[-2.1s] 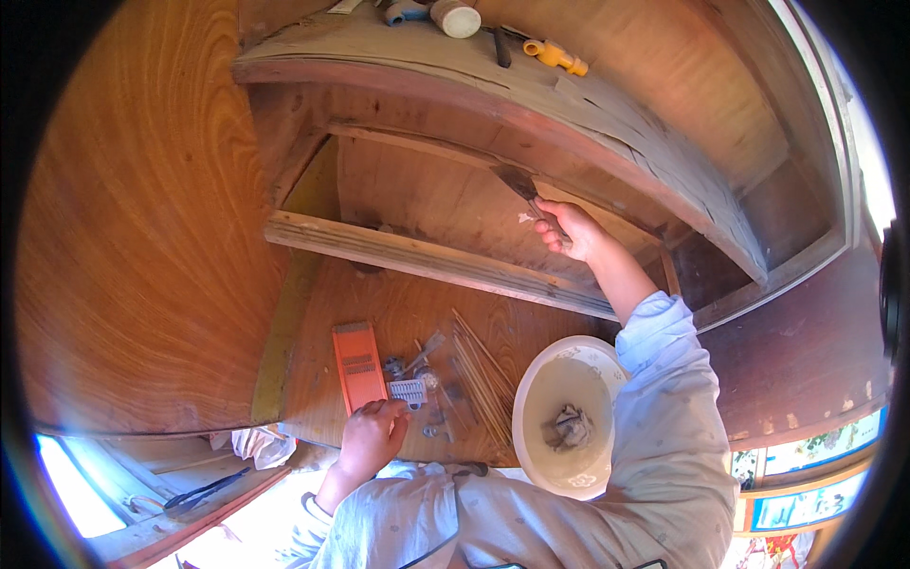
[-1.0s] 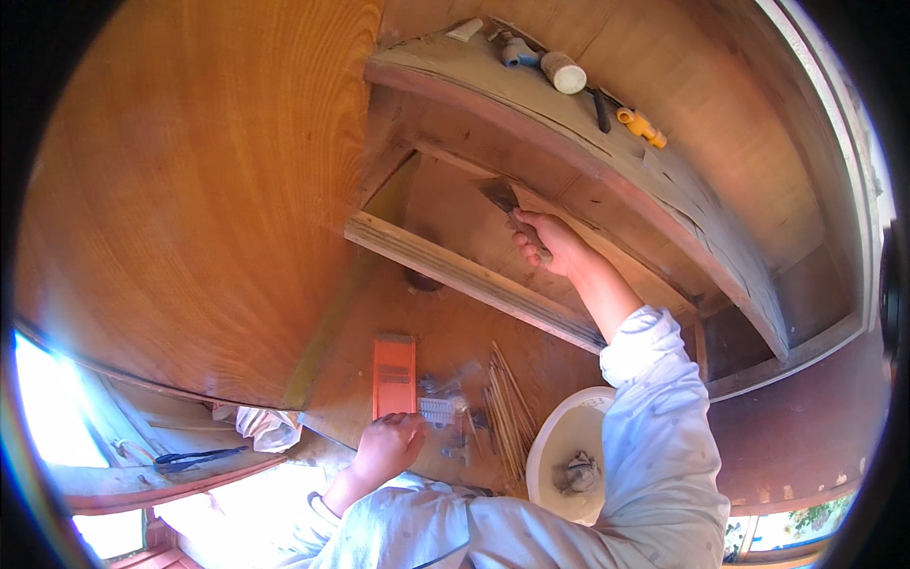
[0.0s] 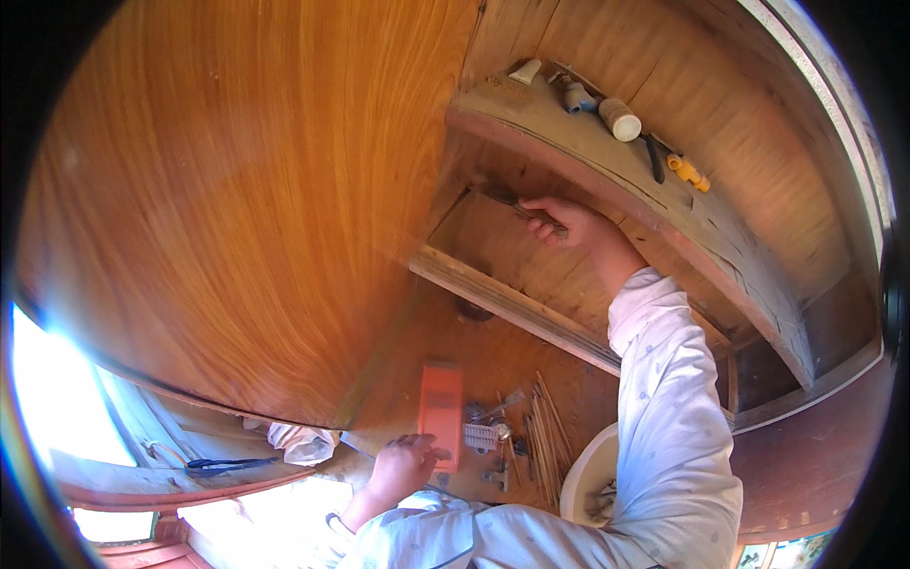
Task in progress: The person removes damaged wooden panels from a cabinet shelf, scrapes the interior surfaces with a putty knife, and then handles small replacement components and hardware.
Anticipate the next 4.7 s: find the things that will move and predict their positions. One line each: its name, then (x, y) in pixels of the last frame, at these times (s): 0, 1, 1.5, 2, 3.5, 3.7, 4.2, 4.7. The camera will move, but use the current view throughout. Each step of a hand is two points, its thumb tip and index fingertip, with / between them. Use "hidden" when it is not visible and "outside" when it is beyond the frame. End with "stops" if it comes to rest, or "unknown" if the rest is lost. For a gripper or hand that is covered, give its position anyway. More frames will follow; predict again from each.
putty knife with wooden handle: (518, 206) (525, 210) (528, 213) (526, 208) (624, 275) (626, 276) (677, 330) (724, 396)
left hand: (433, 454)/(432, 444) (433, 462)/(431, 454) (428, 456)/(427, 445) (439, 456)/(438, 445) (551, 296)/(553, 281) (587, 236)/(596, 223) (580, 222)/(583, 219) (559, 301)/(570, 292)
right hand: (527, 202)/(526, 211) (539, 224)/(530, 218) (537, 218)/(536, 224) (530, 204)/(530, 217) (625, 276)/(625, 290) (626, 281)/(626, 295) (677, 338)/(668, 354) (728, 404)/(712, 405)

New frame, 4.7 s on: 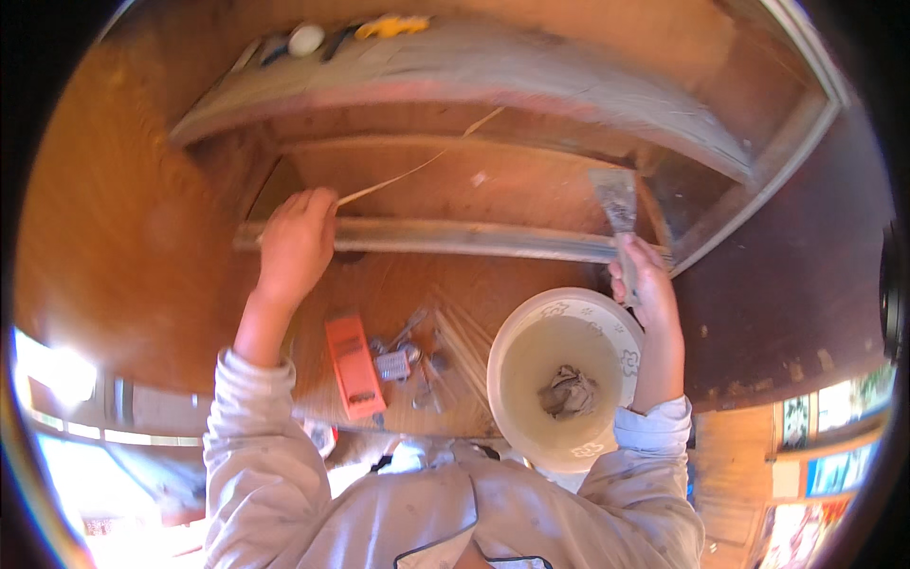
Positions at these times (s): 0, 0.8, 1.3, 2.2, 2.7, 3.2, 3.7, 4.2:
putty knife with wooden handle: (623, 228) (465, 248) (379, 238) (541, 187) (567, 173) (621, 183) (624, 172) (630, 186)
left hand: (324, 211)/(330, 197) (366, 518)/(354, 512) (351, 399)/(351, 390) (471, 141)/(471, 126) (475, 115)/(477, 104) (470, 120)/(483, 105) (457, 120)/(460, 119) (414, 149)/(414, 146)
right hand: (631, 236)/(614, 244) (482, 280)/(477, 254) (391, 267)/(395, 235) (553, 192)/(543, 198) (575, 180)/(568, 184) (625, 190)/(621, 189) (626, 189)/(623, 191) (633, 192)/(626, 194)

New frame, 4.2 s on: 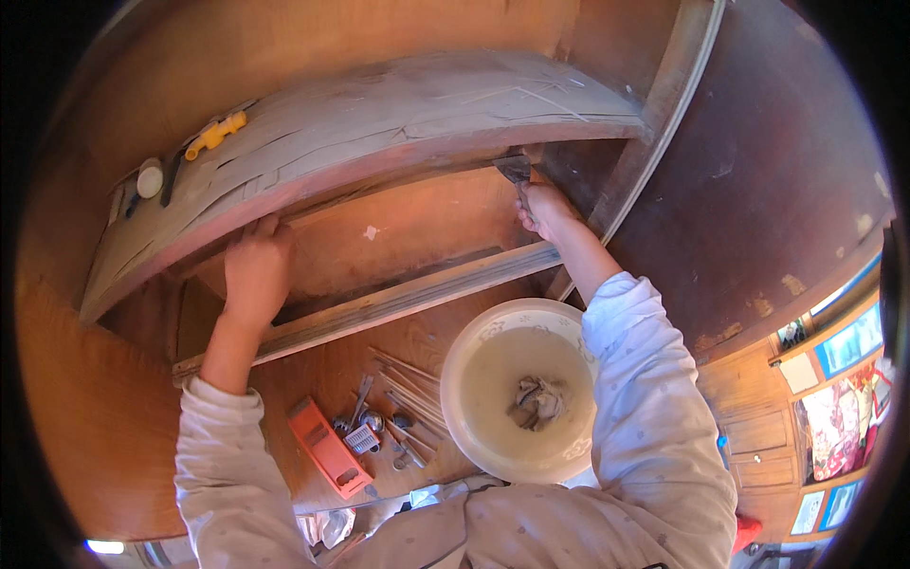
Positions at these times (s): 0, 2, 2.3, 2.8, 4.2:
putty knife with wooden handle: (519, 181) (547, 356) (505, 350) (480, 355) (439, 399)
blue faucet: (132, 202) (135, 196) (87, 233) (143, 438) (307, 483)
left hand: (282, 247)/(280, 244) (115, 214)/(112, 207) (74, 262)/(66, 262) (156, 453)/(173, 425) (313, 495)/(306, 499)
right hand: (524, 185)/(518, 191) (554, 388)/(549, 368) (518, 384)/(509, 361) (496, 388)/(486, 364) (450, 425)/(447, 406)

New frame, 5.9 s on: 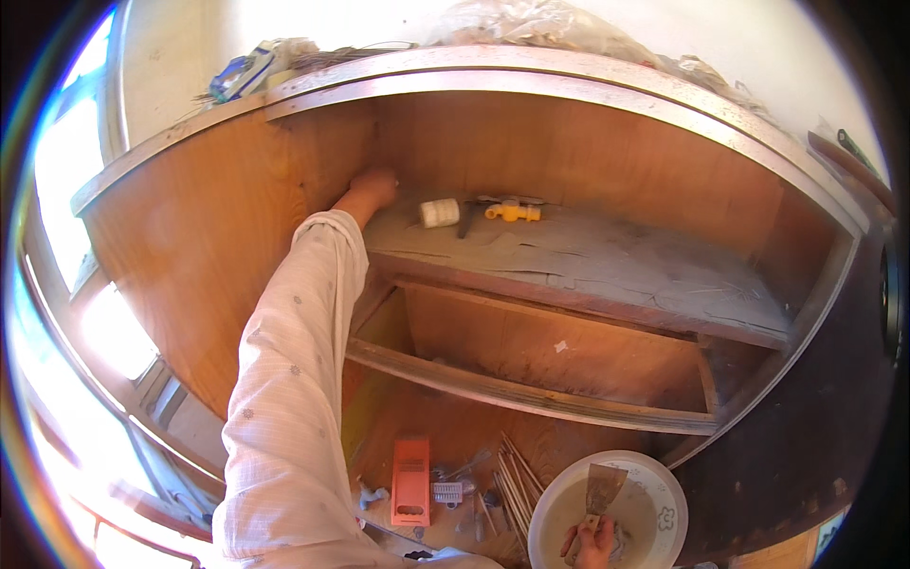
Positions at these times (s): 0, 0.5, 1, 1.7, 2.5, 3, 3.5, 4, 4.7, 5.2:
putty knife with wooden handle: (599, 505) (595, 498) (601, 503) (598, 509) (620, 511) (567, 504) (490, 512) (480, 514) (488, 507) (450, 517)
small white plastic bottle: (439, 213) (445, 210) (499, 171) (520, 191) (545, 251) (499, 499) (428, 504) (410, 499) (406, 497) (383, 502)
yellow faucet with black handle: (512, 212) (512, 212) (512, 212) (516, 212) (567, 270) (527, 504) (453, 508) (437, 510) (438, 496) (412, 508)
small cream squeeze tube: hidden hidden hidden hidden (467, 276) (472, 515) (422, 522) (405, 516) (402, 514) (380, 513)
left hand: (396, 187)/(392, 178) (448, 221)/(431, 204) (495, 201)/(484, 190) (507, 217)/(511, 182) (525, 262)/(541, 261) (511, 508)/(507, 493) (445, 509)/(451, 503) (425, 506)/(434, 500) (430, 509)/(422, 492) (402, 510)/(402, 503)
right hand: (587, 525)/(594, 513) (582, 521)/(590, 506) (591, 524)/(595, 512) (583, 530)/(588, 523) (589, 534)/(594, 530) (546, 526)/(548, 521) (471, 537)/(480, 528) (462, 532)/(471, 520) (456, 521)/(472, 513) (428, 534)/(444, 527)

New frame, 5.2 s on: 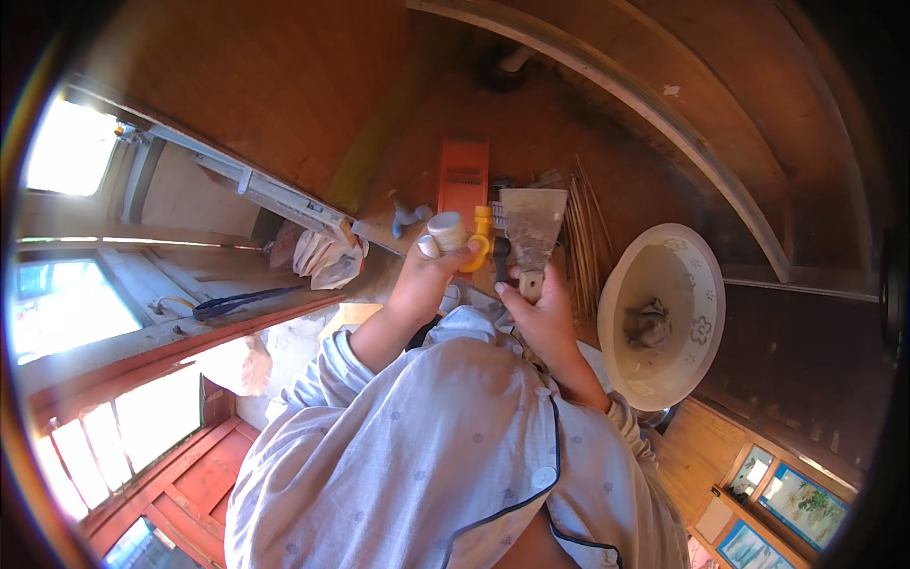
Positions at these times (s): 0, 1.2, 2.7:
putty knife with wooden handle: (532, 259) (608, 366) (509, 564)
small white plastic bottle: (448, 232) (514, 250) hidden
small cream squeeze tube: (429, 248) (495, 251) hidden
left hand: (473, 245)/(468, 233) (518, 274)/(519, 256) (564, 487)/(557, 481)
right hand: (503, 282)/(518, 272) (583, 375)/(599, 370) (512, 557)/(508, 556)

